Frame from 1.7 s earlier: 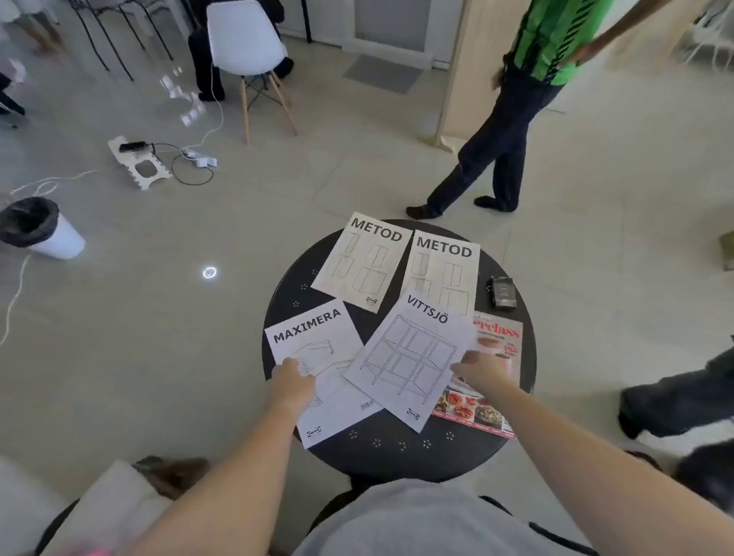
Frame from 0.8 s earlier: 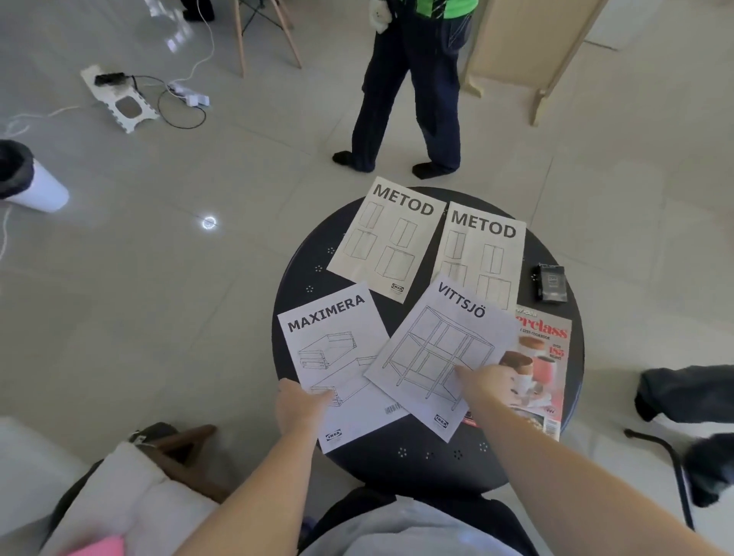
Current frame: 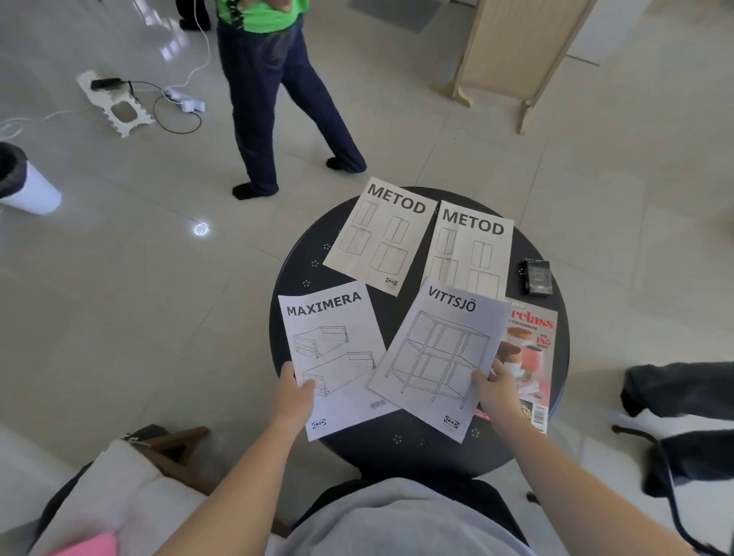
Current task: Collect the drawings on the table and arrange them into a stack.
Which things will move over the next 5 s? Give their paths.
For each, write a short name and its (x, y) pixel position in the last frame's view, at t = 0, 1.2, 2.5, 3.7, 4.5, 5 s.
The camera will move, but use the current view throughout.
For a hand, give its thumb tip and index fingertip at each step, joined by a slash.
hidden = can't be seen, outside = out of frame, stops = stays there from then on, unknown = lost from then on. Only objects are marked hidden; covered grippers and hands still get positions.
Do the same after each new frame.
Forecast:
VITTSJÖ instruction booklet: (442, 358) (404, 346) (420, 350) (402, 312) (401, 301) (393, 308)
METOD instruction booklet: (468, 258) (468, 258) (468, 258) (471, 259) (471, 259) (483, 266)
left hand: (306, 382)/(306, 373) (349, 354)/(353, 343) (378, 354)/(389, 335) (370, 323)/(375, 304) (374, 312)/(375, 295) (363, 320)/(364, 302)
right hand: (477, 376)/(474, 362) (452, 355)/(445, 337) (460, 355)/(457, 346) (500, 289)/(517, 283) (497, 285)/(502, 284) (520, 289)/(513, 279)

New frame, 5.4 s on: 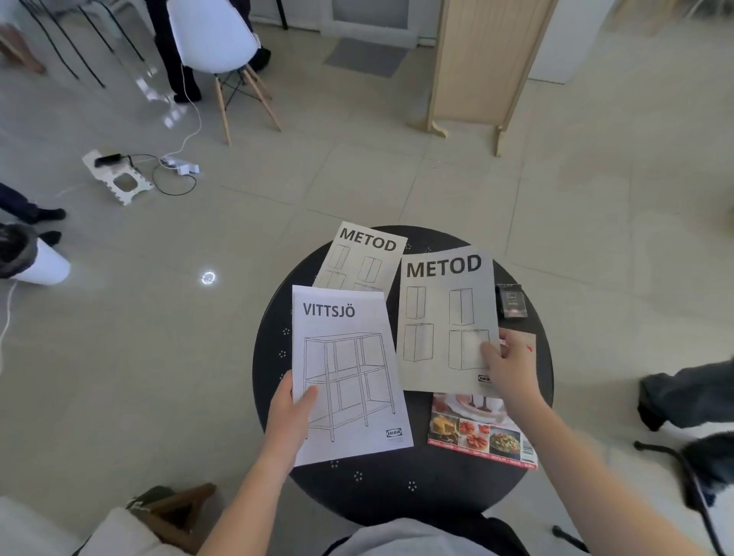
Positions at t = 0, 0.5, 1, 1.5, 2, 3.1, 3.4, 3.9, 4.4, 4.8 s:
VITTSJÖ instruction booklet: (345, 371) (321, 382) (297, 381) (295, 383) (308, 356) hidden hidden hidden hidden hidden
METOD instruction booklet: (448, 320) (443, 336) (376, 371) (371, 397) (370, 397) (454, 350) (456, 336) (458, 333) (458, 337) (445, 350)
METOD instruction booklet: (360, 263) (360, 263) (360, 263) (360, 263) (360, 263) (354, 276) (357, 279) (355, 278) (355, 276) (360, 295)
left hand: (312, 387)/(317, 365) (289, 401)/(294, 381) (298, 392)/(297, 370) (320, 395)/(318, 376) (325, 401)/(329, 381) (345, 318)/(331, 309) (337, 300)/(313, 288) (343, 300)/(316, 292) (335, 302)/(334, 286) (336, 325)/(334, 307)
right hand: (487, 341)/(486, 331) (486, 361)/(485, 348) (423, 385)/(416, 375) (405, 374)/(407, 360) (401, 378)/(403, 362) (483, 348)/(483, 340) (484, 335)/(484, 328) (485, 333)/(485, 325) (486, 336)/(486, 324) (474, 345)/(478, 332)

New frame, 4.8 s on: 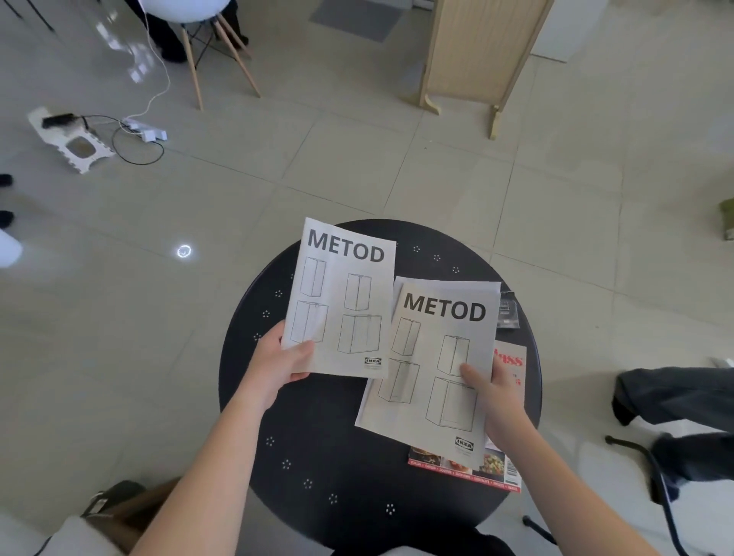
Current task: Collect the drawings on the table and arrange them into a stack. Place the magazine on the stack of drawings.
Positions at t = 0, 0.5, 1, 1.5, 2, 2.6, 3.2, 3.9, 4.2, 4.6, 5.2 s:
METOD instruction booklet: (432, 369) (449, 391) (434, 421) (434, 440) (425, 439) hidden hidden hidden hidden hidden hidden
METOD instruction booklet: (341, 300) (363, 382) (345, 416) (351, 431) (353, 426) (352, 431) (336, 414) (349, 417) (350, 410) (354, 412) (343, 418)
Masterclass cooking magazine: (482, 459) (482, 459) (482, 459) (482, 459) (482, 459) (482, 459) (482, 459) (473, 418) (475, 416) (475, 416) (469, 432)
left hand: (311, 340)/(310, 319) (329, 407)/(330, 381) (315, 401)/(318, 379) (320, 420)/(322, 382) (327, 414)/(323, 384) (338, 424)/(336, 405) (318, 408)/(314, 386) (328, 411)/(325, 395) (330, 408)/(328, 394) (334, 409)/(331, 391) (323, 412)/(322, 398)
right hand: (463, 365)/(468, 350) (453, 386)/(457, 369) (429, 408)/(425, 386) (421, 406)/(414, 391) (400, 391)/(406, 383) (394, 399)/(401, 394) (470, 412)/(467, 407) (489, 428)/(526, 431) (491, 423)/(531, 428) (495, 425)/(521, 433) (502, 434)/(501, 427)

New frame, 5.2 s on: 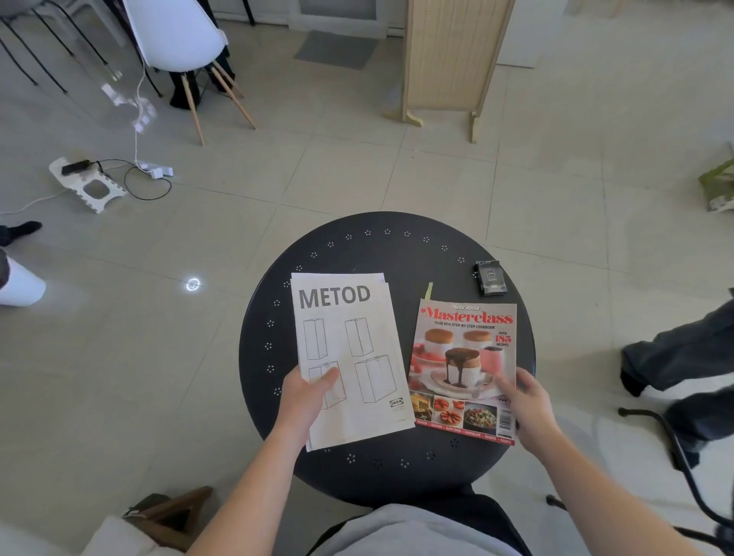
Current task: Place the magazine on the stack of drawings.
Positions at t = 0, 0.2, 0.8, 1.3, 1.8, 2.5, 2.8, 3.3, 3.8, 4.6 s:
METOD instruction booklet: (350, 359) (342, 359) (327, 360) (303, 364) (304, 345) hidden hidden hidden hidden hidden
Masterclass cooking magazine: (463, 369) (463, 380) (412, 363) (362, 363) (363, 357) (363, 377) (359, 378) (364, 378) (369, 373) (376, 374)
left hand: (334, 369)/(331, 356) (325, 371)/(324, 356) (337, 372)/(333, 356) (325, 356)/(344, 363) (356, 364)/(351, 350) (348, 377)/(343, 351) (341, 375)/(338, 346) (343, 381)/(346, 355) (338, 386)/(342, 362) (339, 389)/(338, 371)
right hand: (497, 378)/(497, 374) (505, 384)/(503, 377) (459, 365)/(452, 356) (414, 349)/(405, 334) (388, 352)/(389, 338) (387, 373)/(385, 350) (399, 376)/(384, 350) (400, 381)/(385, 358) (396, 383)/(390, 362) (392, 382)/(391, 369)

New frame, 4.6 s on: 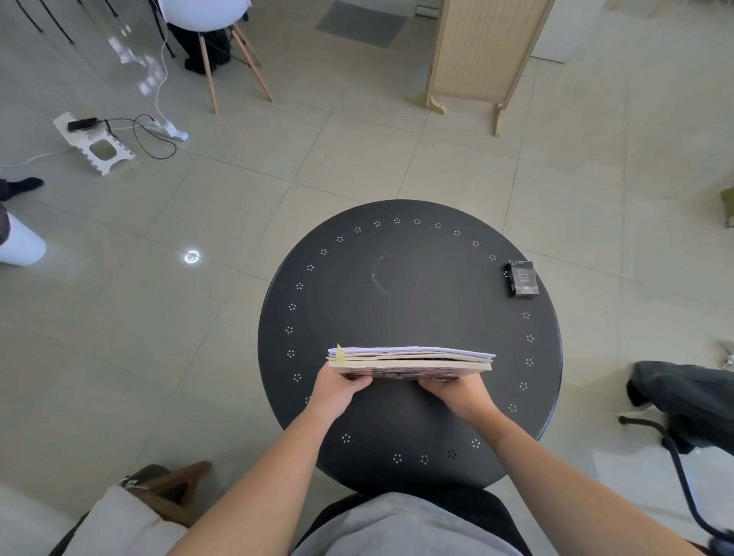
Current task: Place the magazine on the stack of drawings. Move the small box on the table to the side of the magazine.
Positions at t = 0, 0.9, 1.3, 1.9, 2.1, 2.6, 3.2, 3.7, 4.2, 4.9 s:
Masterclass cooking magazine: (408, 370) (368, 340) (356, 334) stops
left hand: (365, 381)/(364, 363) (341, 374)/(334, 364) (329, 362)/(319, 357) (318, 360)/(309, 356) (321, 363)/(309, 356) (320, 363)/(305, 351) (389, 356)/(364, 312) stops
right hand: (422, 379)/(422, 366) (391, 373)/(394, 370) (379, 358)/(383, 358) (398, 365)/(401, 363) (399, 368)/(405, 366) (401, 368)/(407, 369) (496, 322)/(498, 308) (520, 286)/(530, 260) (519, 280)/(519, 263) (511, 296)/(514, 276)

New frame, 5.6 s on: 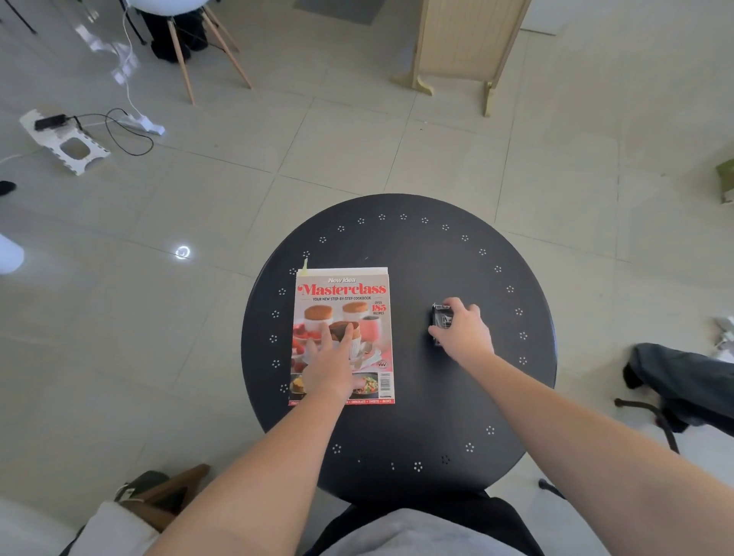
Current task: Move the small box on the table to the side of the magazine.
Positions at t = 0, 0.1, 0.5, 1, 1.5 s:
small black box: (443, 320) (436, 322) (428, 325) (428, 326) (431, 330)
right hand: (435, 329)/(444, 309) (427, 331)/(438, 311) (417, 334)/(429, 314) (417, 335)/(430, 314) (427, 334)/(444, 309)

